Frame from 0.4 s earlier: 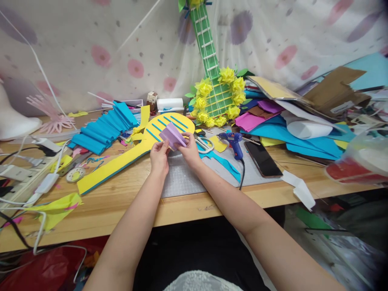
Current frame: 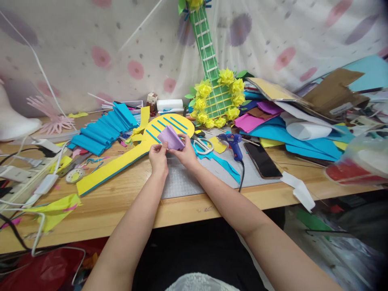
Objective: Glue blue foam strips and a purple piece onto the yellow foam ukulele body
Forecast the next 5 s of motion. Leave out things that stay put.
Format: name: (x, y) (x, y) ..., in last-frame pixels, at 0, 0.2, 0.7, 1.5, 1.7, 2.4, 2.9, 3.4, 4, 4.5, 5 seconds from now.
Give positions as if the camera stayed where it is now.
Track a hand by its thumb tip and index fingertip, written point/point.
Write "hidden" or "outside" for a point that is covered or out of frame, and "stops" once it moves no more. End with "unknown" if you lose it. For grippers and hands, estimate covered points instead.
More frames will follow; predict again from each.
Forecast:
curled light purple paper piece: (171, 138) (172, 137) (174, 137) (176, 139) (175, 140) (174, 140) (165, 144) (172, 142) (163, 129) stops
short thin white stick: (168, 146) (168, 146) (169, 145) (171, 146) (170, 147) (174, 146) (177, 146) (182, 143) (189, 142) (183, 146) (160, 136)
left hand: (168, 141)/(161, 146) (165, 139)/(160, 143) (172, 143)/(172, 143) (172, 144)/(172, 144) (172, 144)/(170, 146) (171, 145)/(168, 144) (177, 148)/(174, 144) (171, 146)/(171, 144) (160, 130)/(152, 119) (185, 151)/(182, 143) (162, 140)/(162, 140)
right hand: (168, 150)/(177, 136) (170, 149)/(180, 135) (175, 144)/(183, 135) (175, 150)/(182, 138) (174, 152)/(180, 140) (173, 152)/(180, 139) (178, 143)/(185, 135) (184, 137)/(186, 136) (190, 136)/(188, 134) (183, 140)/(185, 138) (228, 149)/(233, 143)

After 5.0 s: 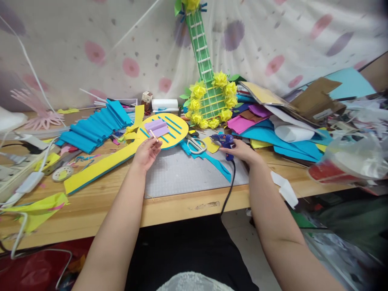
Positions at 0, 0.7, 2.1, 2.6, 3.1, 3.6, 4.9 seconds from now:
short thin white stick: (153, 135) (162, 141) (165, 145) stops
blue hot glue gun: (225, 141) (202, 131) (191, 141) (192, 138) (195, 136) (194, 138) (192, 141)
left hand: (156, 139)/(156, 138) (162, 142)/(164, 143) (164, 145)/(165, 146) stops
right hand: (220, 149)/(225, 143) (200, 136)/(200, 143) (186, 146)/(193, 152) (188, 144)/(195, 150) (189, 141)/(197, 147) (189, 144)/(197, 149) (188, 148)/(193, 150)

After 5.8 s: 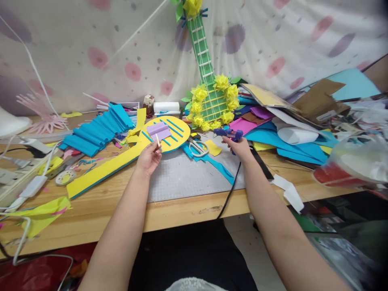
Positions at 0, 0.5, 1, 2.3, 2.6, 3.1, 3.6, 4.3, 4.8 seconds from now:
curled light purple paper piece: (158, 131) (158, 131) (158, 131) (161, 131) (159, 132) (160, 130) (173, 140) (170, 146) (170, 146)
short thin white stick: (158, 140) (159, 142) (164, 143) (184, 142) (184, 142) (185, 141) (181, 141) (172, 151) (171, 153)
blue hot glue gun: (230, 135) (228, 143) (230, 145) stops
left hand: (158, 141)/(160, 141) (158, 143)/(160, 143) (163, 144)/(167, 145) (154, 132)/(151, 139) (154, 133)/(149, 131) (152, 130)/(152, 126) (175, 148)/(175, 148) (170, 154)/(174, 153) (171, 151)/(175, 153)
right hand: (223, 137)/(224, 141) (220, 146)/(224, 150) (219, 125)/(218, 128) (185, 139)/(185, 140) (185, 139)/(186, 140) (186, 138)/(187, 140) (183, 138)/(182, 142) (172, 149)/(172, 151) (173, 149)/(172, 152)

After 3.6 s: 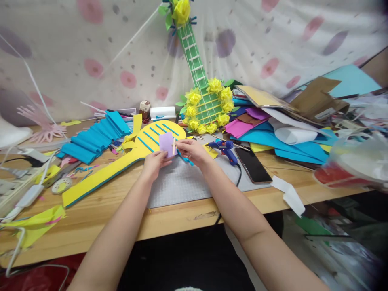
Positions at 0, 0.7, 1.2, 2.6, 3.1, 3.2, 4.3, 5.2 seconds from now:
curled light purple paper piece: (167, 145) (164, 151) (164, 151) (164, 148) (163, 148) (163, 148) (156, 147) (157, 146)
short thin white stick: (174, 146) (166, 156) (166, 158) (166, 157) (165, 155) (165, 155) (158, 154) (162, 152)
left hand: (169, 153)/(170, 153) (165, 159)/(169, 158) (166, 157)/(169, 158) (164, 151)/(169, 156) (166, 153)/(169, 154) (165, 152)/(169, 154) (159, 150)/(158, 152) (160, 149)/(161, 151)
right hand: (175, 144)/(176, 147) (166, 154)/(167, 156) (167, 154)/(167, 157) (166, 154)/(168, 158) (166, 153)/(167, 157) (165, 152)/(167, 157) (160, 154)/(167, 156) (164, 152)/(169, 153)

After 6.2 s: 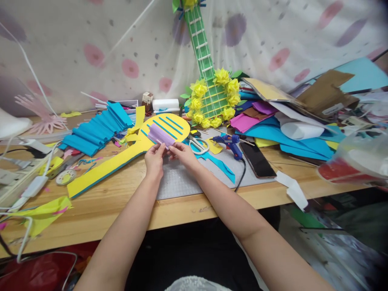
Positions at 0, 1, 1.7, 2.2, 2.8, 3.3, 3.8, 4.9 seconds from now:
curled light purple paper piece: (161, 136) (160, 138) (161, 138) (160, 139) (161, 137) (154, 136) (153, 135) (160, 135)
blue hot glue gun: (232, 142) (232, 142) (232, 142) (232, 142) (232, 142) (230, 142) (228, 141) (195, 131)
left hand: (167, 143)/(163, 146) (165, 143)/(163, 145) (166, 143)/(163, 146) (165, 142)/(162, 146) (164, 144)/(163, 144) (158, 142)/(159, 142) (157, 141)/(155, 142) (163, 143)/(163, 143)
right hand: (168, 147)/(171, 150) (166, 155)/(169, 151) (166, 149)/(170, 154) (166, 150)/(169, 155) (169, 146)/(171, 152) (206, 154)/(214, 158) (222, 146)/(225, 144) (194, 139)/(196, 141)

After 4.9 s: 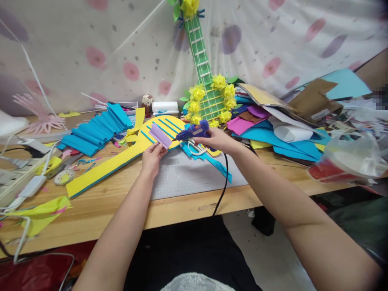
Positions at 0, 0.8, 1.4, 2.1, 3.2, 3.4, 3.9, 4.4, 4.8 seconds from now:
blue hot glue gun: (195, 132) (187, 137) (185, 135) (183, 131) (182, 128) (184, 130) (183, 129) (184, 129) (186, 133)
right hand: (193, 139)/(195, 142) (184, 145)/(185, 140) (182, 142)/(182, 137) (179, 139)/(179, 133) (179, 138)/(178, 129) (180, 139)/(179, 129) (179, 138)/(178, 130) (180, 138)/(178, 128) (182, 142)/(181, 134)

